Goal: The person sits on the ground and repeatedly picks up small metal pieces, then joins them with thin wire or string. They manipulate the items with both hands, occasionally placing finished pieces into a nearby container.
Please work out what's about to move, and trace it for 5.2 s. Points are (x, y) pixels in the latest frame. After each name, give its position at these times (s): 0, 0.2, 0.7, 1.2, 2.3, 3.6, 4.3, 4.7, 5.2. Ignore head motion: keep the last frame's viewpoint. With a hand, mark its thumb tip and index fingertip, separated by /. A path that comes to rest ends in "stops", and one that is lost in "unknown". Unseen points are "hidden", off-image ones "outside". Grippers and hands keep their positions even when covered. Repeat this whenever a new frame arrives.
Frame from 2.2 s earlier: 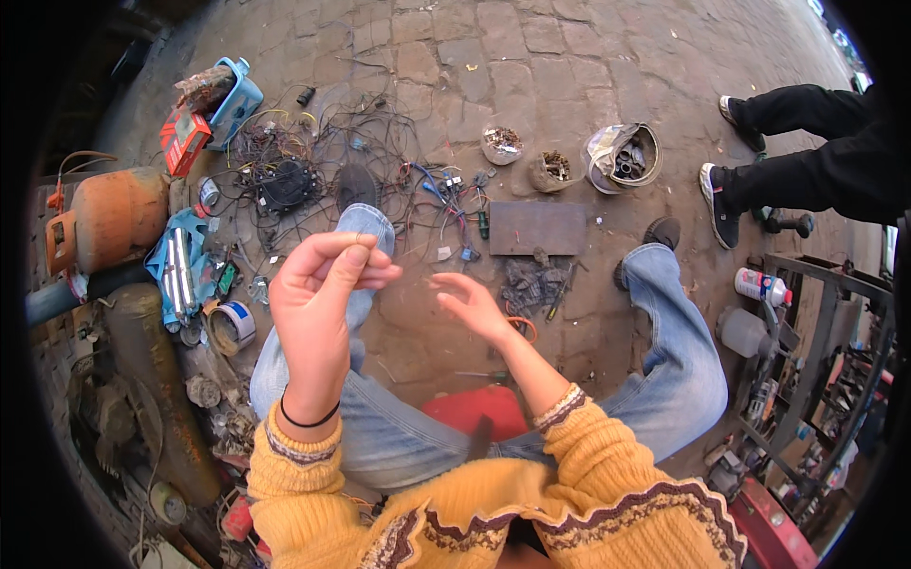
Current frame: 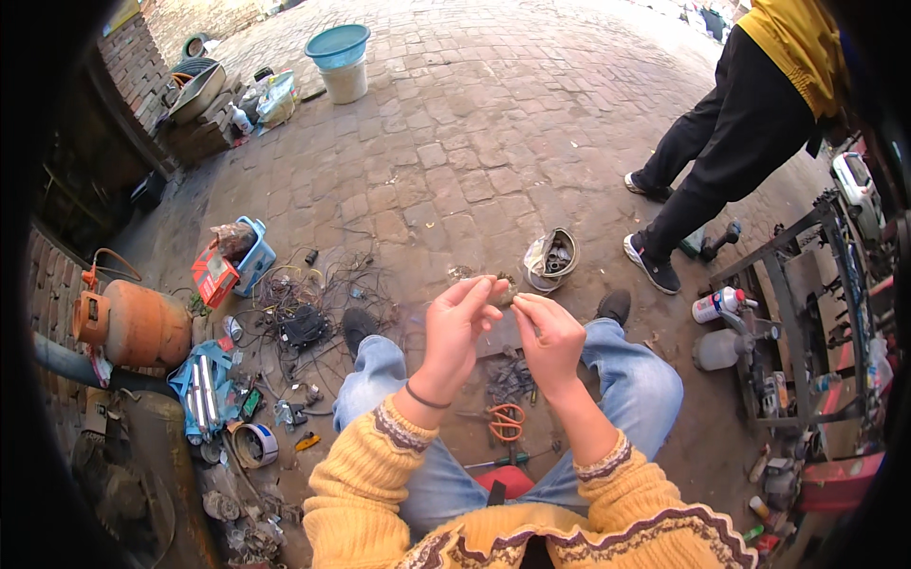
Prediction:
thin copper wire strands: (504, 292) (504, 284) (507, 284) (470, 266) (371, 317) (394, 339) (435, 315) (475, 307) (492, 297)
left hand: (484, 284)/(492, 279) (486, 276)/(495, 271) (492, 279)/(500, 275) (463, 273)/(474, 268) (369, 319)/(377, 316) (392, 335)/(397, 341) (427, 317)/(434, 315) (469, 307)/(473, 304) (482, 301)/(489, 296)
right hand: (521, 309)/(522, 300) (521, 311)/(523, 303) (521, 314)/(523, 308) (514, 330)/(515, 324) (443, 431)/(435, 429) (498, 328)/(502, 326) (476, 319)/(485, 302) (480, 312)/(493, 298) (494, 304)/(507, 294)

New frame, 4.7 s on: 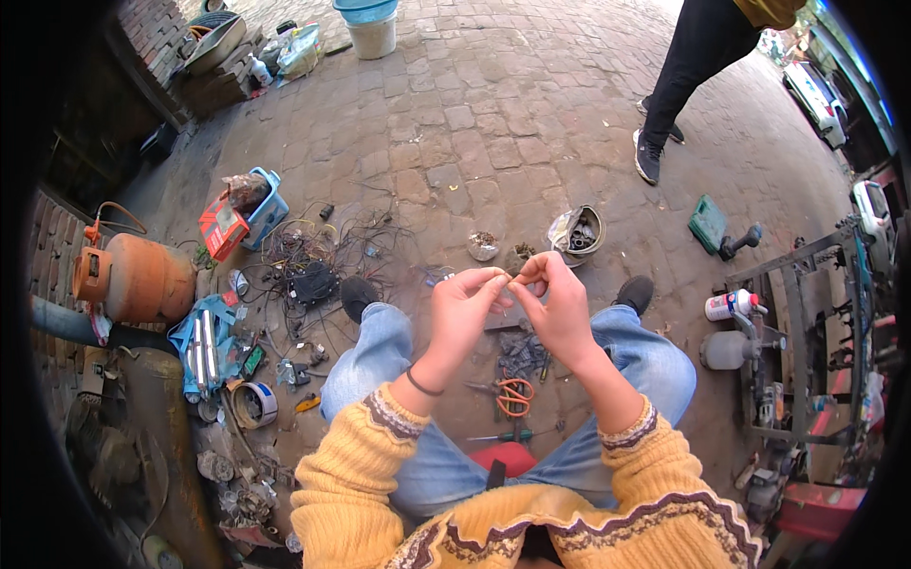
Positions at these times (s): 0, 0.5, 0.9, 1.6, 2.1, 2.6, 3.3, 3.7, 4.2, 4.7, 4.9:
thin copper wire strands: (508, 279) (527, 270) (525, 269) (520, 266) (523, 268) (528, 270) (530, 267) (532, 268) (527, 283) (540, 294) (531, 298)
left hand: (502, 278)/(506, 275) (517, 273)/(524, 268) (520, 270)/(526, 266) (515, 267)/(521, 266) (519, 269)/(523, 267) (526, 274)/(532, 274) (527, 270)/(534, 273) (524, 272)/(532, 275) (525, 288)/(531, 294) (526, 312)/(528, 307) (517, 313)/(519, 309)
right hand: (514, 284)/(529, 271) (529, 278)/(542, 268) (528, 275)/(538, 270) (527, 276)/(532, 271) (530, 275)/(533, 269) (533, 266)/(530, 262) (536, 265)/(542, 260) (539, 264)/(544, 250) (549, 293)/(542, 280) (546, 302)/(546, 311) (541, 300)/(536, 315)

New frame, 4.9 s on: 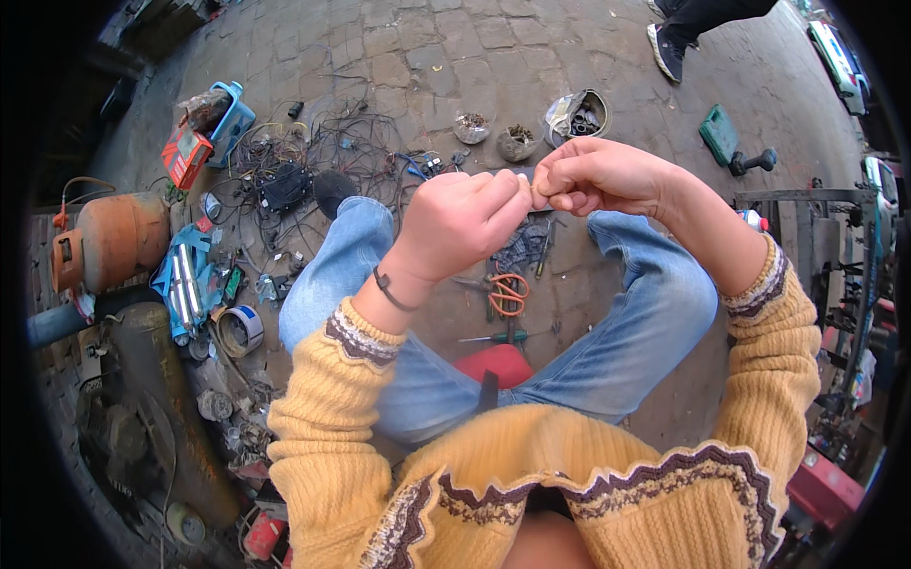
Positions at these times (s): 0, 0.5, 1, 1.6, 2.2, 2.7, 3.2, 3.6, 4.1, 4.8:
thin copper wire strands: (531, 184) (365, 146) (355, 172) (385, 171) (384, 176) (389, 173) (476, 152) (551, 181) (540, 173) (533, 168)
left hand: (512, 202)/(515, 198) (364, 159)/(371, 158) (361, 176)/(361, 179) (383, 176)/(387, 179) (385, 183)/(386, 183) (389, 180)/(392, 180) (469, 156)/(476, 158) (541, 183)/(548, 186) (531, 174)/(537, 176) (530, 176)/(538, 178)
right hand: (544, 187)/(537, 206) (520, 187)/(523, 184) (503, 220)/(513, 212) (510, 217)/(518, 214) (504, 223)/(512, 214) (505, 219)/(511, 216) (537, 154)/(541, 148) (563, 193)/(571, 185) (550, 185)/(565, 175) (544, 174)/(544, 160)

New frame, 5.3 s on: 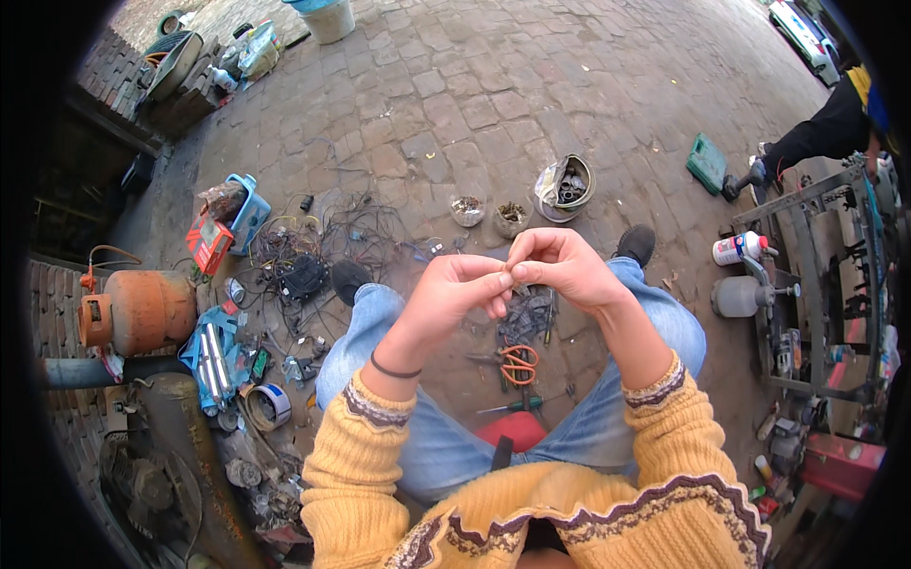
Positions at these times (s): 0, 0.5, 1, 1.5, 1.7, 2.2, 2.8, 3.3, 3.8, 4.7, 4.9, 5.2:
thin copper wire strands: (508, 269) (505, 245) (500, 243) (461, 245) (446, 251) (353, 276) (352, 289) (389, 273) (476, 246) (505, 240) (506, 240) (498, 238)
left hand: (504, 277)/(516, 277) (501, 256)/(503, 247) (500, 254)/(496, 254) (467, 255)/(458, 258) (445, 256)/(439, 259) (356, 275)/(356, 283) (344, 281)/(345, 297) (386, 280)/(384, 284) (469, 252)/(468, 255) (501, 239)/(505, 240) (500, 240)/(506, 242) (494, 241)/(498, 240)
right hand: (515, 269)/(511, 268) (506, 239)/(509, 243) (504, 239)/(505, 242) (463, 243)/(469, 242) (475, 218)/(475, 213) (481, 253)/(485, 249) (477, 250)/(485, 251) (484, 236)/(486, 237) (495, 265)/(499, 260) (506, 246)/(514, 248) (508, 245)/(521, 244) (503, 257)/(515, 248)

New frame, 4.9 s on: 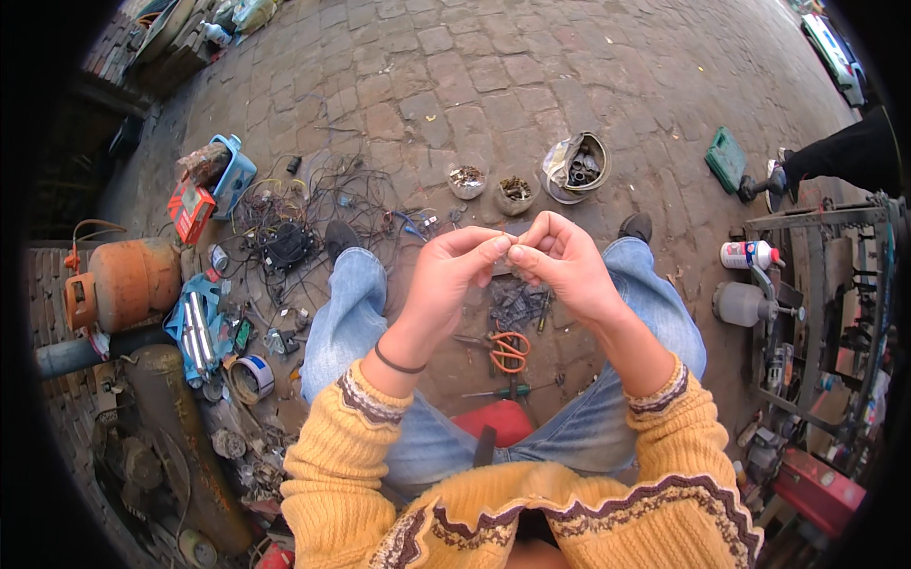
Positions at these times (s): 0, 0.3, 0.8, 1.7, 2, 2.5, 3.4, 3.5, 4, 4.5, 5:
thin copper wire strands: (510, 240) (500, 237) (503, 239) (507, 278) (499, 285) (486, 334) (466, 344) (469, 341) (466, 335) (473, 300) (502, 245)
plastic cup of brass scraps: (514, 195) (514, 195) (514, 195) (514, 195) (514, 195) (515, 195) (512, 159) stops
left hand: (503, 241)/(510, 242) (495, 241)/(500, 239) (495, 241)/(507, 239) (506, 288)/(508, 280) (492, 297)/(491, 295) (475, 344)/(475, 341) (454, 352)/(459, 341) (455, 353)/(460, 341) (453, 343)/(460, 334) (461, 308)/(465, 304) (494, 246)/(499, 248)
right hand: (512, 248)/(526, 247) (504, 262)/(519, 250) (523, 259)/(513, 236) (510, 273)/(511, 275) (511, 273)/(507, 275) (528, 194)/(520, 219) (524, 220)/(532, 219) (523, 225)/(530, 223) (527, 220)/(533, 219) (534, 202)/(544, 192) (577, 204)/(578, 203)

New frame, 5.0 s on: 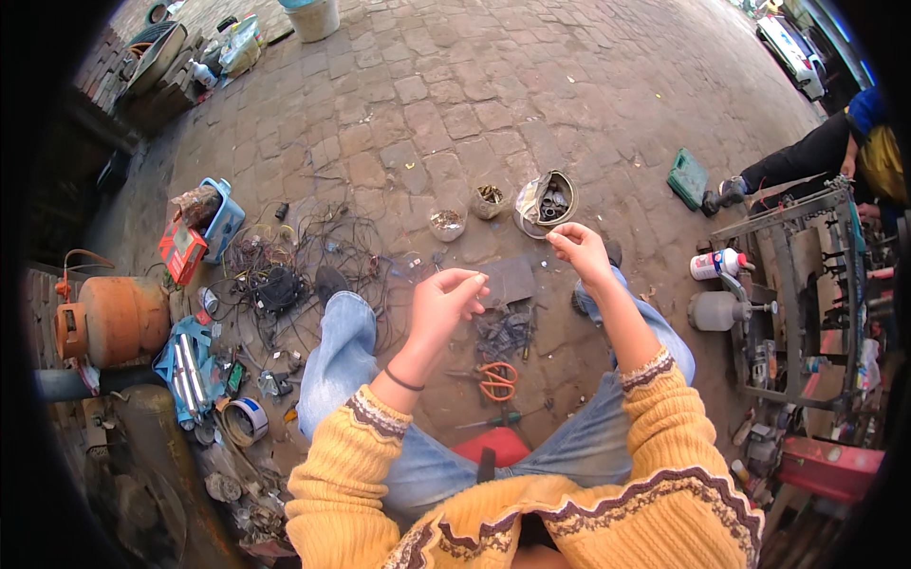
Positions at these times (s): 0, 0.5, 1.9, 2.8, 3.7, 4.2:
left hand: (480, 277)/(485, 279) (489, 271)/(492, 265) (470, 271)/(472, 266) (488, 292)/(492, 295) (489, 280)/(498, 280) (496, 293)/(494, 274)
right hand: (550, 236)/(551, 235) (506, 266)/(500, 268) (483, 272)/(478, 276) (492, 290)/(484, 281) (503, 274)/(500, 279) (493, 274)/(493, 279)

